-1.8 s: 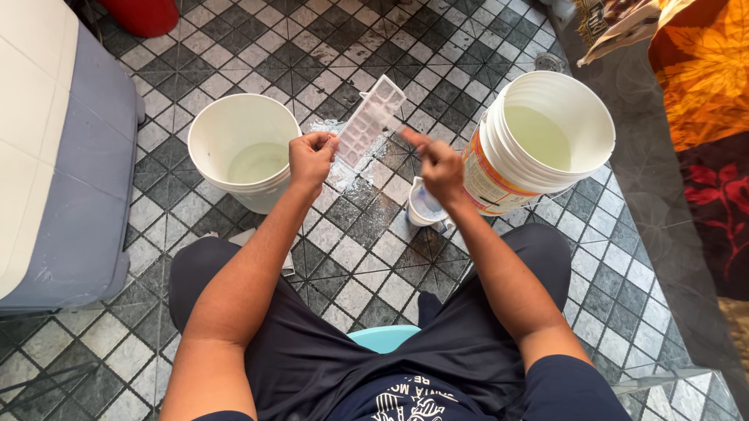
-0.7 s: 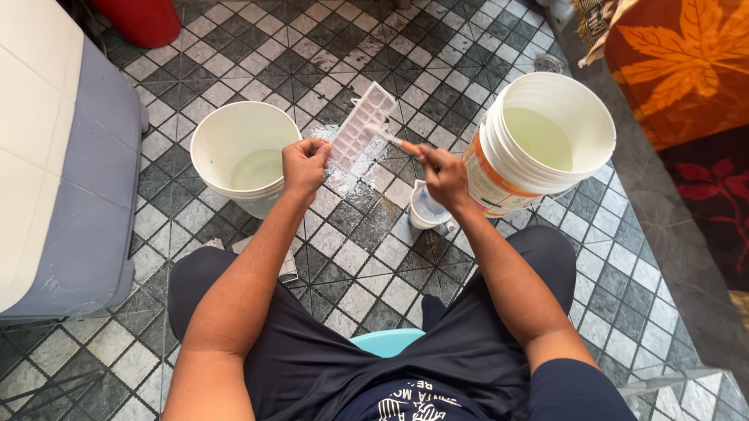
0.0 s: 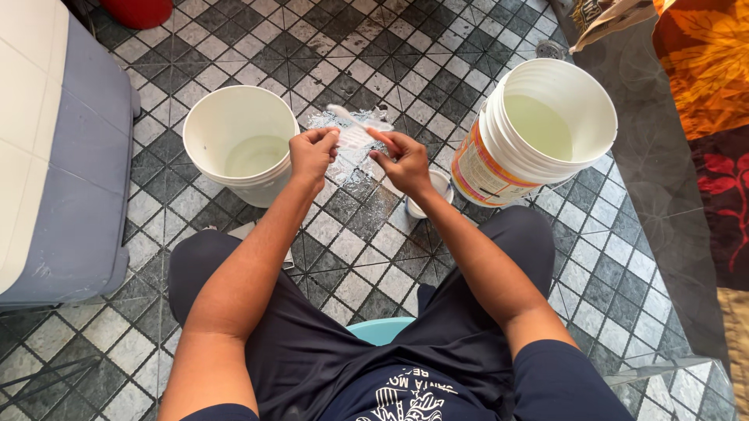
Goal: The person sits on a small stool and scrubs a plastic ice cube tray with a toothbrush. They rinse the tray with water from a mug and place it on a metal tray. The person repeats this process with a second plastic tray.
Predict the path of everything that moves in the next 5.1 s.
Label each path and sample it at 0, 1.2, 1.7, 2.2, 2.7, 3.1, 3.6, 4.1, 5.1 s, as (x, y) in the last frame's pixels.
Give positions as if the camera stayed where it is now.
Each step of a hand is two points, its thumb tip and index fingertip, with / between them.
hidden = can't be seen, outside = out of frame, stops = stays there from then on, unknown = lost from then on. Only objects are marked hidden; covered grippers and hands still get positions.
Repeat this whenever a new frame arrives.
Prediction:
translucent plastic ice cube tray: (356, 145) (349, 145) (357, 148) (354, 142) (355, 130) (357, 104) (351, 100) (340, 106) (343, 118)
orange and white toothbrush: (370, 131) (376, 129) (368, 146) (370, 149) (377, 137) (376, 143) (377, 136) (398, 133) (429, 109)
left hand: (337, 133)/(339, 132) (329, 130)/(331, 134) (330, 131)/(334, 135) (324, 126)/(330, 132) (327, 123)/(331, 129) (324, 118)/(325, 119) (321, 125)/(319, 127) (313, 130)/(311, 133) (317, 141)/(317, 142)
right hand: (368, 154)/(373, 134) (391, 142)/(382, 150) (383, 154)/(380, 168) (385, 156)/(385, 173) (393, 148)/(389, 162) (382, 150)/(382, 166) (387, 151)/(385, 167) (406, 147)/(403, 163) (410, 137)/(416, 143)

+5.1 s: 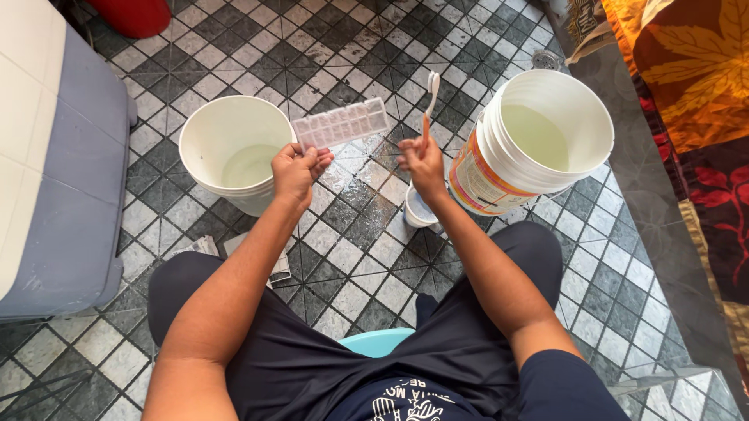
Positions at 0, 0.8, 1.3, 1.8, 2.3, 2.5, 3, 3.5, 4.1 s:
translucent plastic ice cube tray: (341, 124) (348, 173) (341, 171) (336, 169) (334, 168) (337, 171) (336, 172) (337, 172) (342, 174)
orange and white toothbrush: (427, 115) (399, 113) (377, 140) (377, 152) (370, 158) (373, 152) stops
left hand: (314, 147)/(314, 148) (343, 152)/(341, 145) (336, 146)/(335, 148) (331, 142)/(329, 144) (330, 140)/(328, 142) (333, 144)/(331, 146) (334, 143)/(333, 143) (332, 143)/(333, 144) (338, 148)/(339, 150)
right hand: (408, 142)/(414, 148) (382, 148)/(395, 146) (384, 147)/(376, 161) (386, 155)/(387, 172) (379, 164)/(390, 181) (381, 156)/(385, 169) (383, 156)/(392, 178) stops

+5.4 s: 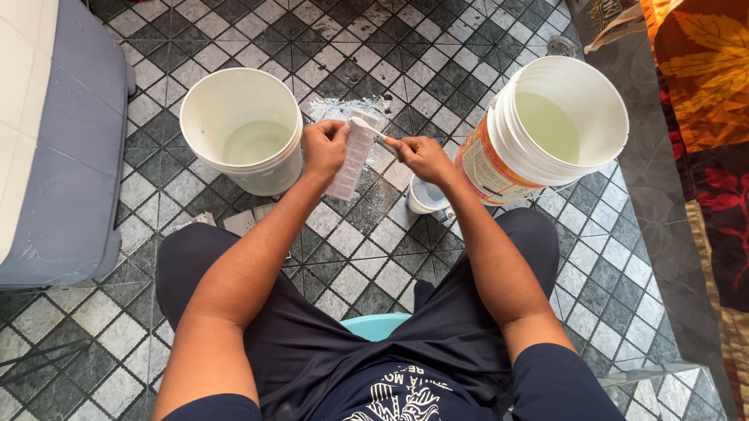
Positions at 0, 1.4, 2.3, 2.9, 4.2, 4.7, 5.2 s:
left hand: (349, 126)/(350, 128) (346, 129)/(346, 131) (349, 136)/(347, 136) (353, 135)/(353, 135) (353, 142)/(353, 140) (355, 143)/(356, 143) (347, 139)/(346, 137)
right hand: (393, 143)/(401, 160) (401, 140)/(408, 159) (406, 151)/(414, 164) (399, 148)/(408, 163) (400, 141)/(400, 153) (395, 141)/(400, 160) (405, 136)/(409, 159)

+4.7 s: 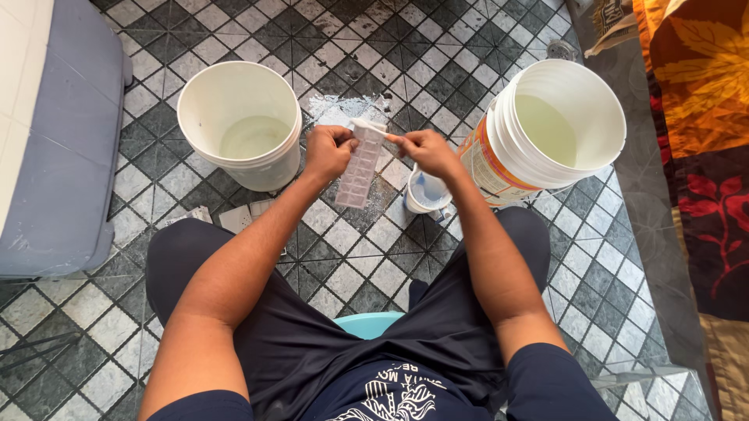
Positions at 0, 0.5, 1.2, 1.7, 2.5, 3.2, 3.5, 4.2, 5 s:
translucent plastic ice cube tray: (360, 164) (351, 161) (346, 154) (356, 163) (351, 161) (349, 160) (351, 160) (351, 161) (356, 163)
left hand: (355, 140)/(356, 141) (347, 136)/(346, 134) (342, 129)/(341, 130) (350, 138)/(349, 138) (347, 134)/(347, 135) (346, 134)/(345, 134) (347, 134)/(346, 135) (347, 135)/(347, 135) (350, 139)/(352, 138)
right hand: (396, 140)/(400, 159) (405, 135)/(409, 158) (408, 137)/(408, 165) (395, 141)/(398, 164) (406, 140)/(408, 158) (412, 137)/(410, 150) (409, 137)/(408, 150) (408, 136)/(405, 146) (390, 141)/(397, 154)

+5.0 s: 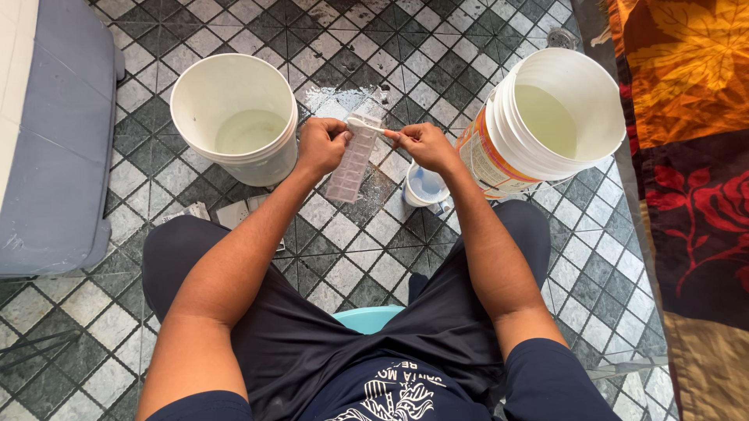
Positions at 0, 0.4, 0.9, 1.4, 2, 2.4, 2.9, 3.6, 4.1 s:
translucent plastic ice cube tray: (353, 158) (354, 158) (348, 150) (351, 152) (355, 150) (351, 145) (354, 148) (364, 143) (362, 128)
right hand: (388, 135)/(395, 148) (396, 129)/(399, 145) (396, 141)/(403, 155) (397, 127)/(401, 144) (402, 125)/(402, 139) (397, 133)/(398, 149) (399, 128)/(401, 145) (399, 132)/(401, 146) (393, 131)/(401, 148)

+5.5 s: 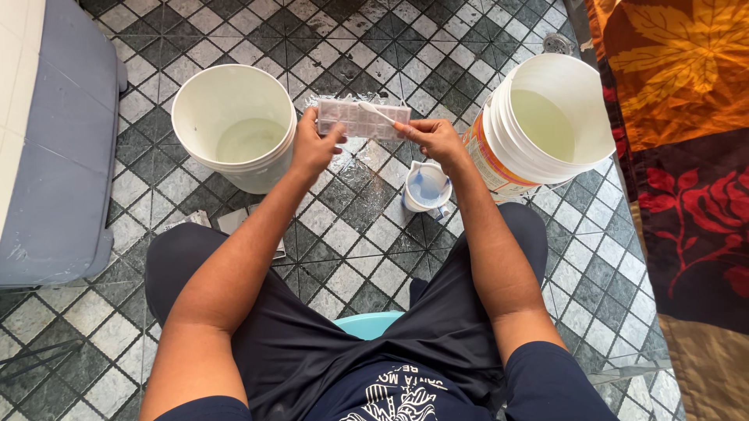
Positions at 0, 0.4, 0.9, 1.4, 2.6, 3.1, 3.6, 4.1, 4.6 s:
translucent plastic ice cube tray: (363, 120) (357, 111) (357, 99) (362, 100) (370, 111) (365, 108) (359, 99) (355, 92) (355, 88)
orange and white toothbrush: (396, 123) (413, 111) (396, 119) (383, 129) (367, 136) (385, 126) (392, 121) (407, 113) (396, 116)
left hand: (341, 126)/(334, 116) (321, 117)/(325, 120) (325, 116)/(326, 127) (330, 118)/(332, 125) (336, 118)/(342, 119) (332, 116)/(334, 124) (325, 111)/(329, 117) stops
right hand: (401, 128)/(398, 128) (416, 115)/(417, 128) (402, 126)/(402, 143) (384, 133)/(389, 154) (371, 140)/(381, 162) (390, 130)/(392, 152) (397, 127)/(398, 147) (412, 120)/(411, 142) (399, 125)/(397, 142)

